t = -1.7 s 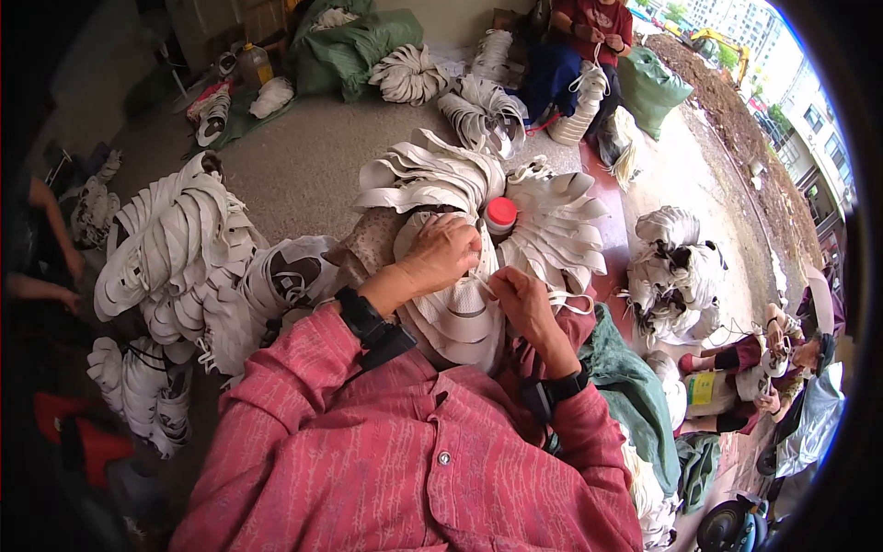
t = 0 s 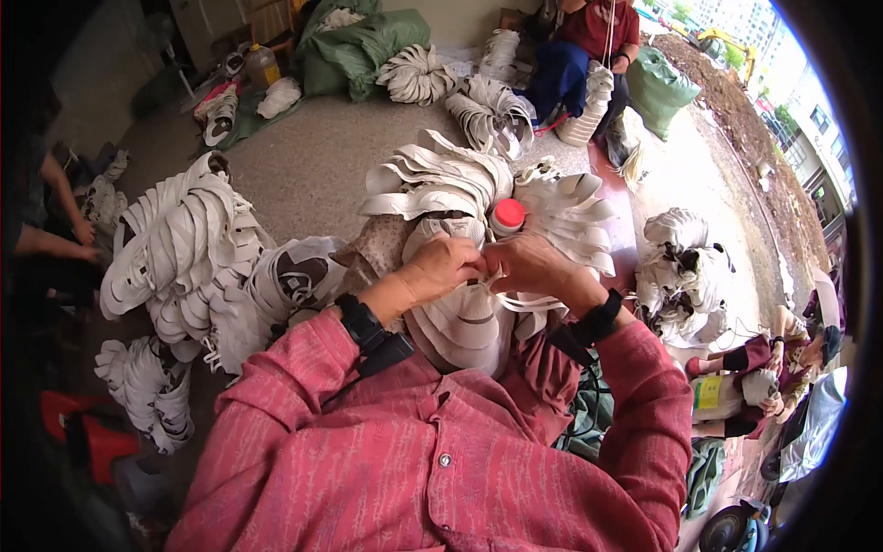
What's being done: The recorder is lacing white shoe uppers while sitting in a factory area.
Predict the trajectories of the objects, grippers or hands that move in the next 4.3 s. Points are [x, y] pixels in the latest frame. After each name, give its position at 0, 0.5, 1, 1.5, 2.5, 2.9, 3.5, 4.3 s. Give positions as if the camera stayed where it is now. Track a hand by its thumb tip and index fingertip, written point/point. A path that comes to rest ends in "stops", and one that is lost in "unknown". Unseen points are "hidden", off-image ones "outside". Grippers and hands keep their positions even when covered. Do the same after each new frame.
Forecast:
white shoelace: [486, 280] [490, 277] [444, 283] [461, 285] [488, 268] [458, 281] [490, 276] [460, 254]
left hand: [480, 274]/[482, 268] [485, 271]/[486, 268] [423, 241]/[423, 223] [447, 276]/[444, 281] [460, 272]/[459, 253] [445, 288]/[451, 269] [457, 275]/[457, 263] [456, 229]/[464, 243]
right hand: [496, 292]/[492, 271] [495, 283]/[502, 267] [480, 269]/[479, 258] [479, 265]/[478, 275] [486, 240]/[482, 247] [468, 261]/[465, 269] [497, 228]/[492, 232] [466, 227]/[461, 222]

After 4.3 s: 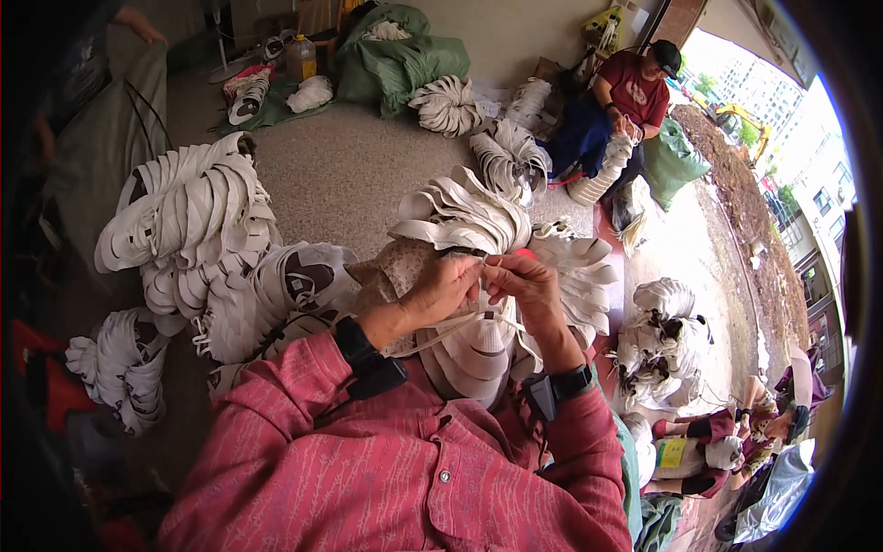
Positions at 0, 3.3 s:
white shoelace: [481, 293] [623, 291]
left hand: [483, 269]/[486, 282] [486, 309]/[488, 304]
right hand: [493, 268]/[487, 263] [803, 100]/[793, 95]

